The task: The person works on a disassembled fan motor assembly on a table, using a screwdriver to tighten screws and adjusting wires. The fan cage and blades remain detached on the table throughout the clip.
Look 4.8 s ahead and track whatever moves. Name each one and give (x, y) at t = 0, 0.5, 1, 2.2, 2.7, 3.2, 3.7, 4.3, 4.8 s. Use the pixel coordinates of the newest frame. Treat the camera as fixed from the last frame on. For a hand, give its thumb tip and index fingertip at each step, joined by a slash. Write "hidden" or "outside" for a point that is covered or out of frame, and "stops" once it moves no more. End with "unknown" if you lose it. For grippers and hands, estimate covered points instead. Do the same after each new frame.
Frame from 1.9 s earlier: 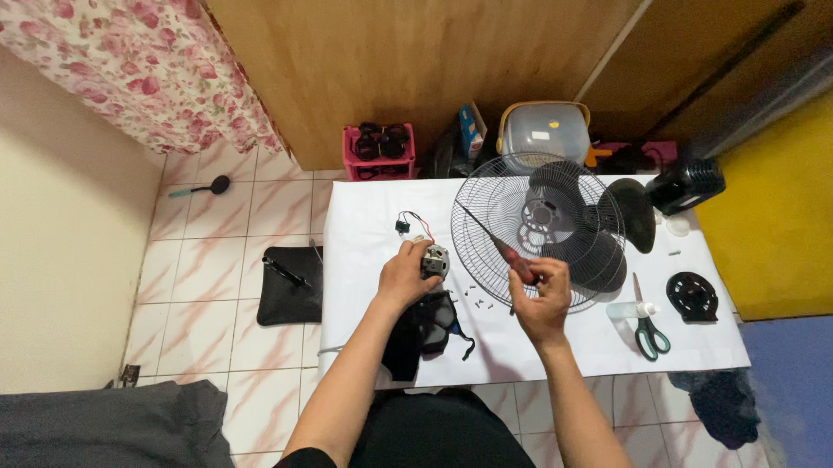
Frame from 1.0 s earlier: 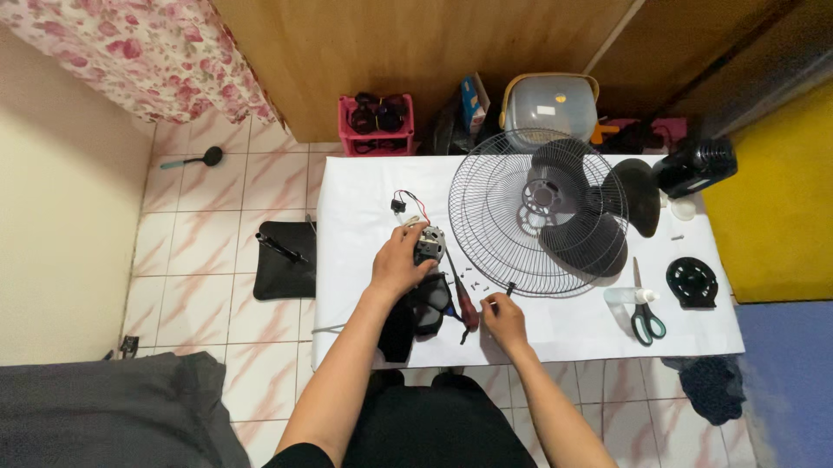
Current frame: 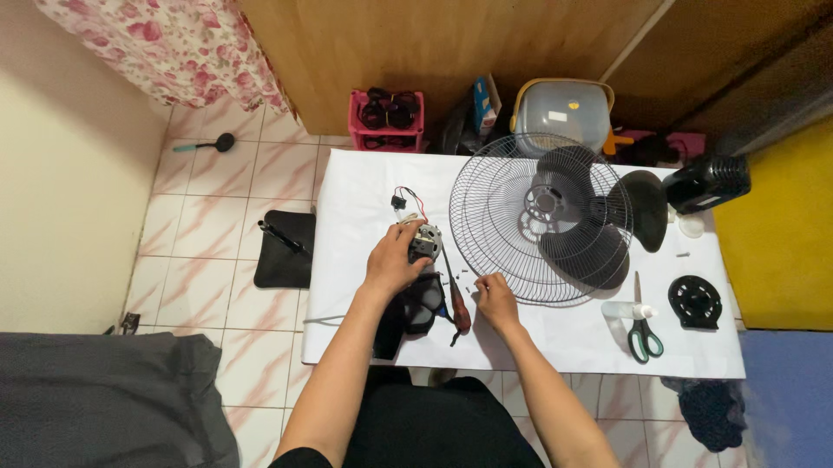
red-handled screwdriver: (454, 290) (454, 290) (454, 290) (454, 290) (454, 290) (454, 290) (454, 290) (451, 281) (473, 269)
fan motor assembly with wires: (423, 242) (425, 243) (425, 242) (423, 244) (422, 243) (415, 241) (411, 241) stops
left hand: (429, 264)/(424, 221) (430, 266)/(423, 222) (431, 266)/(424, 224) (430, 265)/(424, 222) (429, 266)/(411, 222) (427, 263)/(398, 227) (419, 262)/(397, 234) (414, 258)/(392, 231) (413, 259)/(392, 231)
right hand: (478, 284)/(478, 283) (473, 278)/(473, 279) (474, 298)/(479, 301) (471, 296)/(476, 290) (465, 284)/(468, 272) (460, 284)/(463, 279) (468, 288)/(472, 285) (457, 282)/(463, 277) (476, 294)/(485, 292)

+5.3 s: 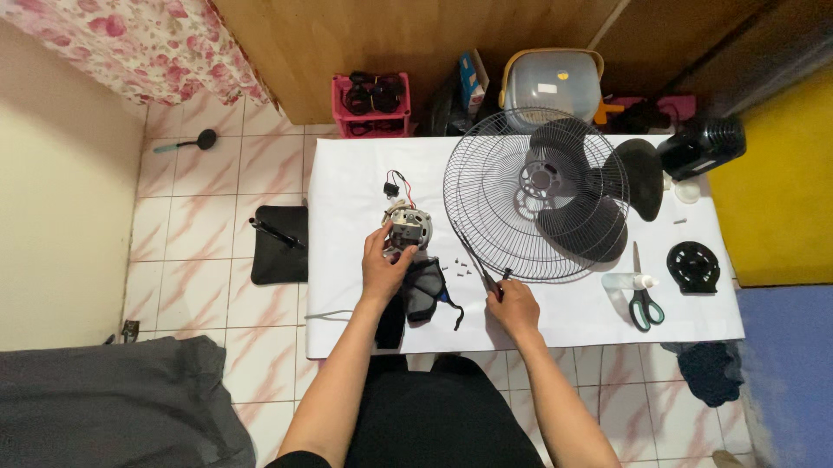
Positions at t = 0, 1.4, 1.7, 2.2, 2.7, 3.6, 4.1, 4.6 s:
red-handled screwdriver: (485, 276) (510, 296) stops
left hand: (415, 250)/(392, 222) (419, 257)/(419, 238) (419, 254)/(422, 240) (419, 252)/(420, 244) (412, 250)/(413, 241) (420, 253)/(416, 244) (424, 239)/(408, 214) (422, 243)/(409, 222)
right hand: (489, 294)/(498, 292) (440, 243)/(438, 238) (430, 248)/(433, 243) (439, 242)/(437, 237) (438, 241)/(431, 229) (427, 250)/(429, 247) (436, 231)/(438, 233) (434, 233)/(435, 234)

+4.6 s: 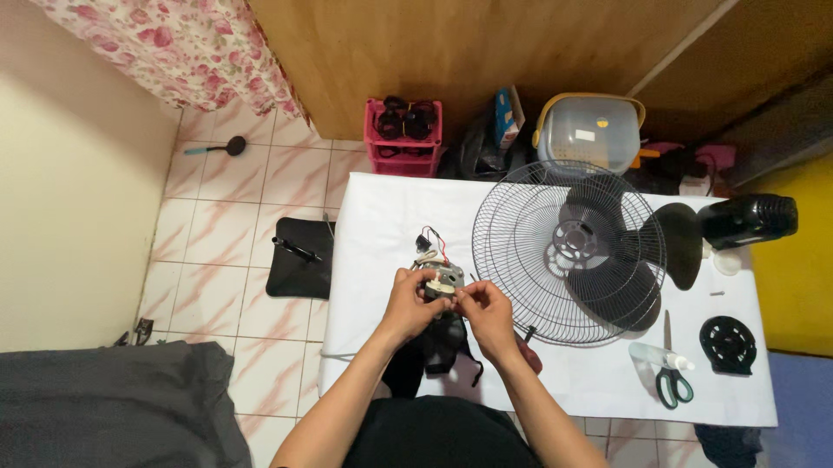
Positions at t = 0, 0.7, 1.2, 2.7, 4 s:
fan motor assembly with wires: (440, 278) (439, 279) (441, 296) (431, 289) (430, 284)
small metal screw: (456, 295) (454, 317) (444, 334) (453, 320) (441, 314)
left hand: (448, 301)/(436, 276) (446, 325)/(434, 294) (439, 341)/(417, 303) (437, 333)/(426, 305) (439, 323)/(424, 287)
right hand: (461, 292)/(462, 291) (454, 323)/(458, 317) (448, 344)/(450, 339) (464, 329)/(465, 323) (445, 327)/(446, 319)

